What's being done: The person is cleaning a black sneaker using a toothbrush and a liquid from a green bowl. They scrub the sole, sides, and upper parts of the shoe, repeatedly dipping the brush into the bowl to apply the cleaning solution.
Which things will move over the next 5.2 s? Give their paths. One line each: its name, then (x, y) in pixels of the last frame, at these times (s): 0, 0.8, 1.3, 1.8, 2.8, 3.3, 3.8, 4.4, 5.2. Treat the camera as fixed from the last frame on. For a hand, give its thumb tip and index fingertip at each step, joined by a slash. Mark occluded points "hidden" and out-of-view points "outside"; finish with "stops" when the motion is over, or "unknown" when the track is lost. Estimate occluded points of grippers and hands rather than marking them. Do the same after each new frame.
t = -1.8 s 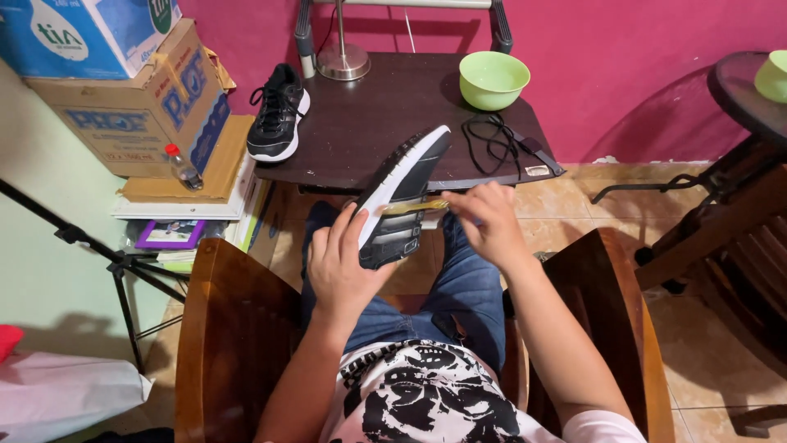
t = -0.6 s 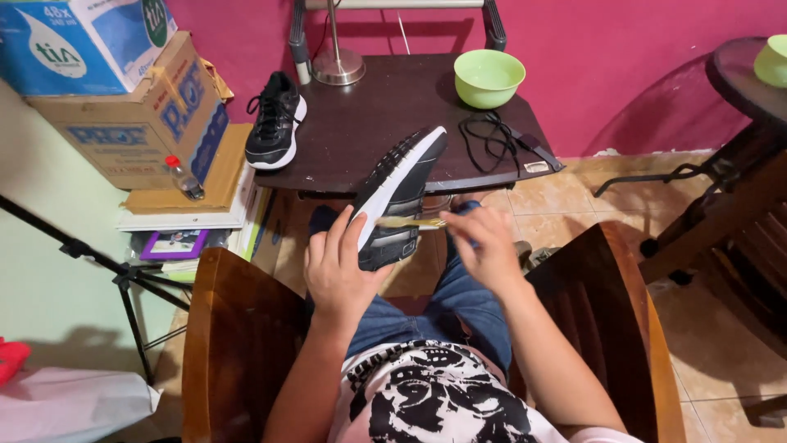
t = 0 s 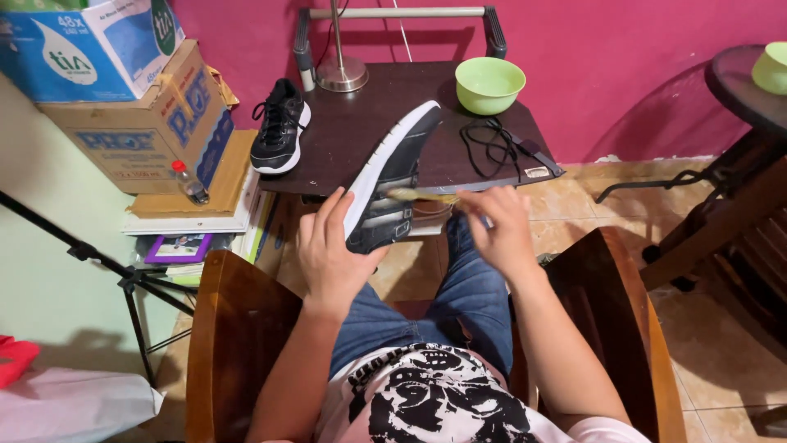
black sneaker with white sole, unlaced: (389, 181) (394, 166) (398, 162) (395, 152) (392, 160) (396, 166) (403, 172) (410, 182) (420, 180)
yellow toothbrush: (428, 197) (413, 212) (404, 214) (412, 205) (429, 195) (416, 204) (416, 200) (471, 168) (444, 181)
left hand: (384, 233)/(350, 196) (385, 217)/(360, 181) (391, 211)/(367, 173) (384, 206)/(355, 164) (382, 226)/(348, 170) (387, 218)/(372, 173) (392, 227)/(382, 176) (401, 227)/(394, 182) (406, 220)/(394, 178)
right hand: (467, 211)/(457, 198) (450, 227)/(440, 212) (442, 224)/(433, 212) (450, 218)/(443, 206) (463, 207)/(452, 198) (457, 219)/(450, 205) (460, 197)/(455, 191) (517, 161)/(510, 152) (495, 177)/(484, 167)

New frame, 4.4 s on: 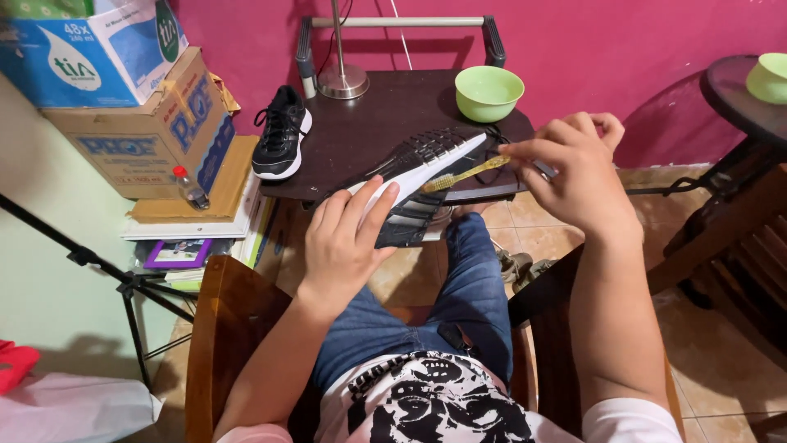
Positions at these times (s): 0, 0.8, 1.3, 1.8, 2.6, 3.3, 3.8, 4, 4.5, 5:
black sneaker with white sole, unlaced: (411, 186) (421, 184) (416, 185) (406, 186) (404, 157) (400, 155) (391, 157) (384, 173) (372, 178) (372, 180)
yellow toothbrush: (471, 172) (445, 186) (475, 160) (504, 135) (422, 218) (454, 186) (473, 167) (518, 182) outside hidden
left hand: (402, 230)/(395, 185) (407, 223)/(395, 182) (402, 225)/(377, 186) (394, 233)/(362, 185) (392, 208)/(362, 170) (393, 208)/(354, 167) (385, 213)/(343, 171) (382, 226)/(338, 183) (371, 230)/(327, 186) (372, 229)/(329, 186)
right hand: (516, 165)/(509, 157) (495, 182)/(484, 172) (516, 164)/(506, 153) (536, 156)/(532, 140) (466, 217)/(460, 208) (483, 197)/(476, 185) (482, 198)/(476, 189) (469, 233)/(481, 230) (613, 362)/(589, 357) (514, 293)/(531, 289)

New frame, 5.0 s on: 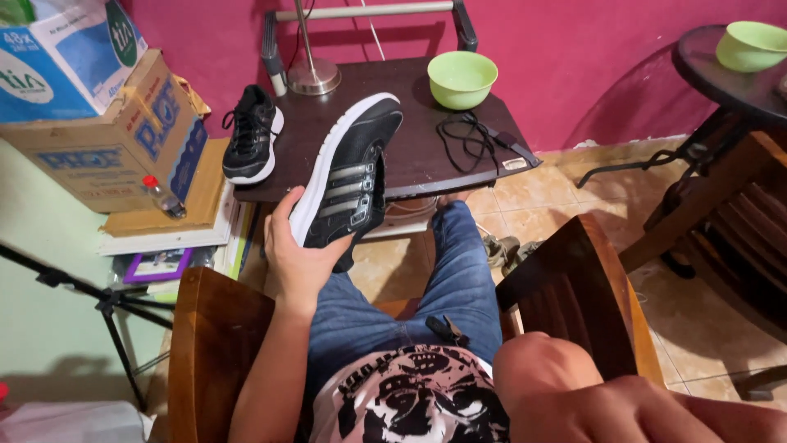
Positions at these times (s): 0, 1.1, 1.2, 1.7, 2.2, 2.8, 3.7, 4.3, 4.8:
black sneaker with white sole, unlaced: (344, 180) (366, 184) (363, 177) (325, 166) (322, 165) (338, 166) (341, 133) (352, 128) (354, 119)
yellow toothbrush: hidden (455, 156) (457, 149) (392, 215) (397, 198) (373, 227) (398, 145) (486, 75) (478, 68)
left hand: (349, 230)/(299, 190) (391, 261)/(306, 226) (379, 251)/(298, 224) (356, 236)/(268, 232) (353, 234)/(267, 229) (359, 229)/(288, 217) (354, 185)/(293, 159) (362, 177)/(308, 147) (358, 170)/(306, 141)
right hand: (488, 295)/(506, 287) (395, 202)/(421, 198) (395, 204)/(423, 196) (410, 230)/(424, 240) (418, 214)/(432, 230) (400, 236)/(423, 246) (419, 161)/(429, 153) (498, 84)/(496, 77) (499, 74)/(490, 67)

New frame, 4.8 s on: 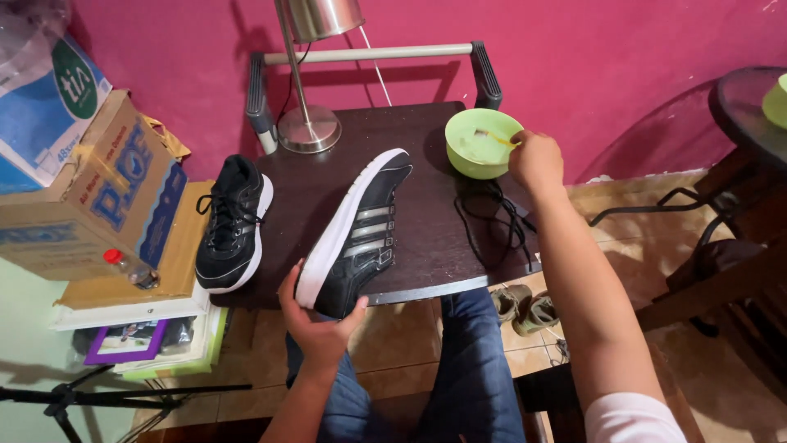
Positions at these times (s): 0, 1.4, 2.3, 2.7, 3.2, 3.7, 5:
black sneaker with white sole, unlaced: (357, 234) (356, 218) (359, 244) (355, 272) (378, 327) (385, 352) (398, 396)
yellow toothbrush: (499, 140) (430, 238) (407, 275) (416, 290) (414, 338) (433, 336) (417, 388)
left hand: (362, 297)/(296, 268) (378, 290)/(293, 263) (381, 306)/(299, 287) (379, 331)/(298, 319) (390, 380)/(310, 368) (394, 407)/(313, 387) outside/(364, 369)
right hand: (525, 151)/(513, 139) (451, 240)/(462, 234) (435, 279)/(451, 275) (447, 300)/(461, 297) (453, 344)/(471, 339) (478, 350)/(497, 346) (458, 396)/(475, 392)

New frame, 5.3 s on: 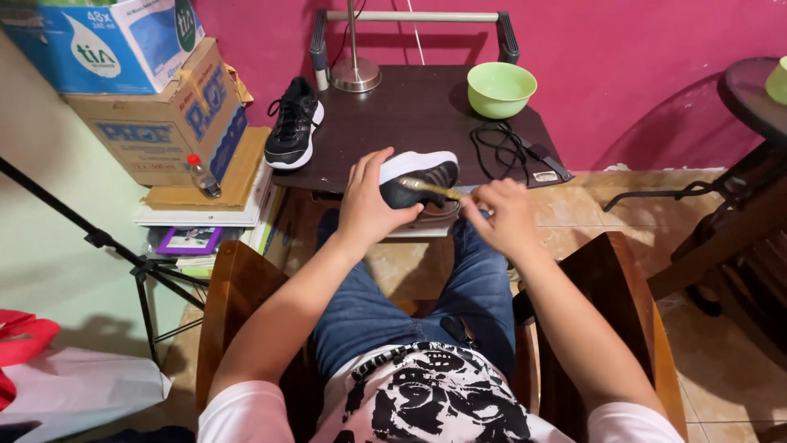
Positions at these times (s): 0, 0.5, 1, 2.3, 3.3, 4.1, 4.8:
yellow toothbrush: (437, 190) (443, 197) (452, 194) (448, 189) (444, 200) (451, 174) (437, 198)
left hand: (418, 212)/(391, 150) (425, 214)/(389, 154) (424, 222)/(387, 145) (425, 221)/(384, 146) (435, 210)/(392, 146) (429, 217)/(386, 154) (416, 224)/(369, 164)
right hand: (463, 202)/(473, 203) (463, 213)/(466, 218) (469, 214)/(472, 217) (473, 202)/(482, 204) (478, 200)/(492, 198) (476, 192)/(484, 192) (462, 210)/(471, 215)

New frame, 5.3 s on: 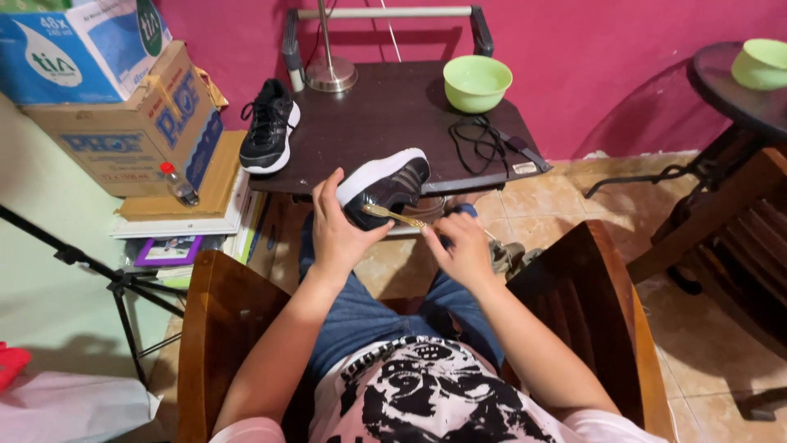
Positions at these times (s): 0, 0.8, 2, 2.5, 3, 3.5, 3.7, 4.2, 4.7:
yellow toothbrush: (398, 218) (428, 185) (428, 193) (416, 211) (423, 198) (429, 204) (412, 209) (401, 197) (404, 188)
left hand: (392, 227)/(338, 168) (397, 218)/(342, 162) (390, 248)/(347, 199) (393, 249)/(353, 200) (385, 242)/(332, 200) (336, 216)/(336, 224) (334, 205)/(338, 214) (317, 206)/(340, 221) (354, 219)/(333, 214)
right hand: (425, 231)/(433, 233) (449, 203)/(455, 208) (444, 210)/(451, 216) (435, 224)/(442, 228) (439, 216)/(445, 220) (441, 220)/(441, 220) (428, 223)/(425, 218) (415, 209)/(415, 204) (415, 205)/(416, 203)

